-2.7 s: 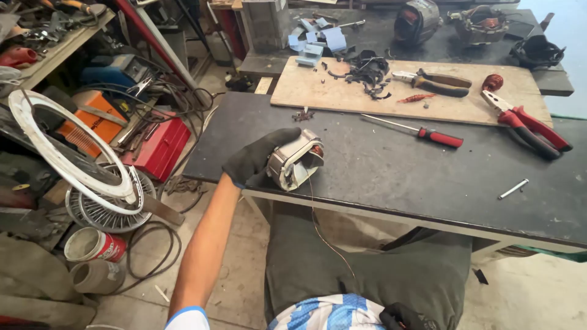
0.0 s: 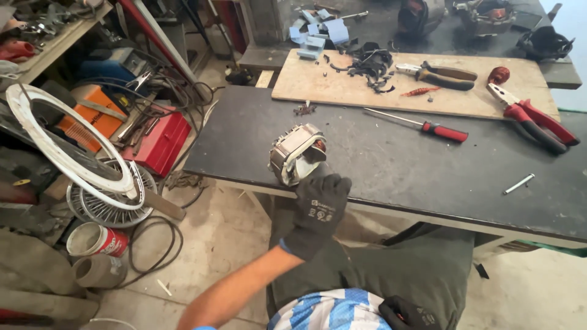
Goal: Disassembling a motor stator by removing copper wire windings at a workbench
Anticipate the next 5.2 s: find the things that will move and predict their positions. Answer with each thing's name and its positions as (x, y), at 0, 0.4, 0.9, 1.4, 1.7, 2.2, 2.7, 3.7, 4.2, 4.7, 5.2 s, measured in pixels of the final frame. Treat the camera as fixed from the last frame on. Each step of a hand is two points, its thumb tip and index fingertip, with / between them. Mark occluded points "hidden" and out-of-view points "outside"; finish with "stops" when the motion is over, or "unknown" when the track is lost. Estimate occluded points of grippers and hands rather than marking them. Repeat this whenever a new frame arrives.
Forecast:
metal motor stator with white plastic frame: (297, 155) (297, 155) (297, 155) (297, 155) (297, 155) (297, 151) (264, 109) (249, 102) stops
wound copper wire bundle with trailing strand: (402, 316) (401, 315) (401, 315) (399, 313) (399, 313) (397, 311) (398, 307) (368, 262) (367, 266) (358, 286) (356, 275)
left hand: (339, 183)/(341, 188) (410, 214)/(408, 201) (313, 204)/(327, 173) (307, 212)/(309, 204) (298, 223)/(301, 225) (305, 169)/(265, 142) (259, 113)/(234, 94) (353, 289)/(340, 262) (353, 278)/(347, 280) (351, 269)/(354, 269) (363, 283)/(356, 264)
right hand: (383, 306)/(381, 308) (383, 306)/(382, 306) (383, 303)/(382, 307) (383, 303)/(381, 304) (381, 303)/(379, 304) (381, 302)/(380, 303) (382, 300)/(382, 301) (366, 274)/(358, 256) (379, 271)/(363, 269) (379, 292)/(367, 281) (366, 271)/(375, 293)

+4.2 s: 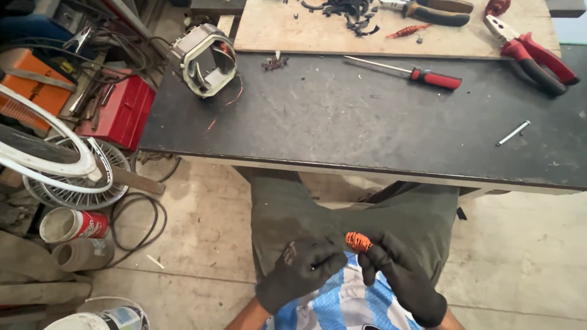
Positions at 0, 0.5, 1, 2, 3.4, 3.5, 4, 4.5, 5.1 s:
wound copper wire bundle with trailing strand: (358, 242) (349, 258) (347, 250) (344, 238) (348, 249) (345, 244) (337, 243) (335, 243) (326, 237)
left hand: (344, 258)/(338, 258) (341, 243)/(344, 242) (354, 260)/(346, 239) (350, 246)/(338, 246) (350, 250)/(353, 259) (348, 245)/(350, 250) (349, 249)/(346, 251) (342, 246)/(339, 246) (341, 243)/(337, 236)
right hand: (370, 245)/(354, 243) (370, 261)/(357, 251) (356, 245)/(367, 266) (358, 253)/(353, 247) (358, 266)/(351, 268) (358, 261)/(348, 254) (351, 263)/(343, 249) (347, 258)/(337, 243) (345, 254)/(337, 243)

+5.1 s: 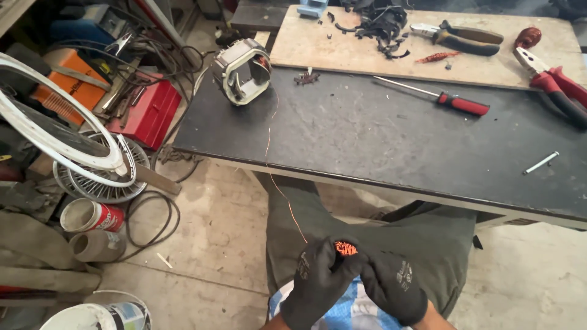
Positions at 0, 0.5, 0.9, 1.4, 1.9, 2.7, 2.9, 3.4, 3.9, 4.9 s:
wound copper wire bundle with trailing strand: (346, 248) (356, 249) (346, 226) (345, 199) (336, 187) (337, 169) (329, 207) (339, 172) (322, 168) (306, 114)
left hand: (363, 255)/(357, 248) (354, 252)/(361, 245) (352, 232)/(352, 223) (340, 195)/(346, 198) (338, 185)/(339, 183) (334, 184)/(325, 172) (338, 187)/(323, 182) (332, 167)/(330, 174) (312, 143)/(317, 142) (296, 88)/(300, 92)
right hand: (363, 267)/(355, 256) (362, 255)/(379, 277) (364, 234)/(355, 234) (352, 224)/(347, 208) (344, 206)/(350, 211) (346, 175)/(328, 157) (346, 175)/(329, 181) (349, 176)/(345, 175) (331, 165)/(336, 157) (314, 111)/(315, 114)

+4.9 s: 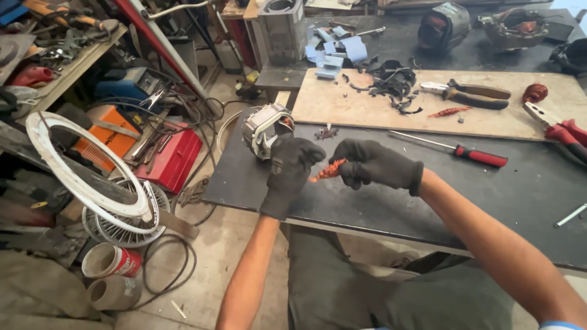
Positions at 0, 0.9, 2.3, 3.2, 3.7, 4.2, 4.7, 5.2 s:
wound copper wire bundle with trailing strand: (328, 171) (327, 163) (331, 157) (321, 167) (323, 149) (325, 166) (316, 169) (322, 165)
left hand: (319, 147)/(322, 150) (325, 160)/(315, 153) (335, 165)/(318, 143) (325, 165)/(320, 164) (326, 158)/(311, 150) (323, 157)/(297, 143) (300, 159)/(302, 166) (303, 157)/(301, 158)
right hand: (337, 169)/(337, 170) (333, 162)/(332, 156) (339, 145)/(333, 147) (333, 168)/(334, 180) (327, 155)/(329, 146) (323, 166)/(316, 162) (311, 178)/(300, 139) (304, 169)/(301, 163)

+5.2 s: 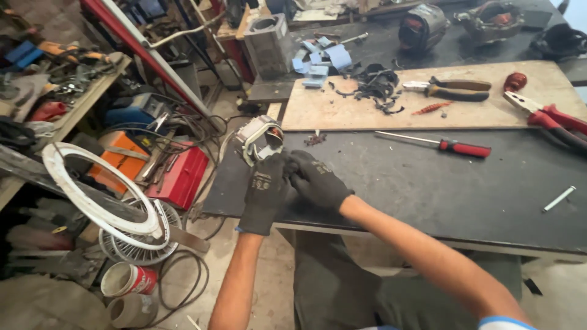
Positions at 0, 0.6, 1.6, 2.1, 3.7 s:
metal motor stator with white plastic frame: (260, 140) (268, 140) (296, 180) (302, 189) (295, 193)
wound copper wire bundle with trailing strand: (303, 169) (310, 164) (339, 215) (356, 245) outside
left hand: (285, 163)/(284, 164) (283, 123)/(264, 115) (318, 165)/(291, 161) (326, 170)/(295, 167) (295, 190)/(293, 165)
right hand: (287, 174)/(284, 169) (301, 172)/(290, 162) (328, 246)/(322, 242) (341, 236)/(342, 220) outside

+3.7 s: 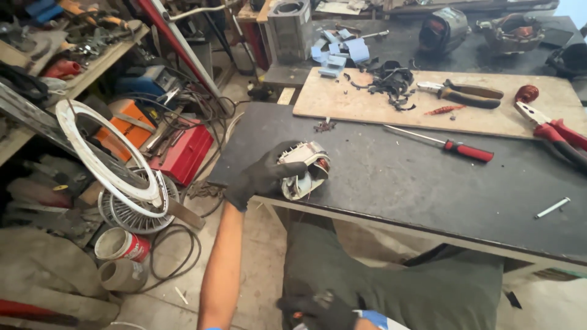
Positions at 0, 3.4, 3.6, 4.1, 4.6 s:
metal motor stator with white plastic frame: (304, 171) (279, 143) stops
wound copper wire bundle with trailing strand: (297, 315) hidden outside (410, 306) (406, 286)
left hand: (305, 166)/(304, 144) (302, 199)/(301, 176) outside/(421, 288) (384, 292)/(385, 288) (392, 292)/(390, 293)
right hand: (291, 310)/(274, 300) outside/(448, 317) outside/(419, 321) (409, 314)/(394, 296) (412, 298)/(410, 283)

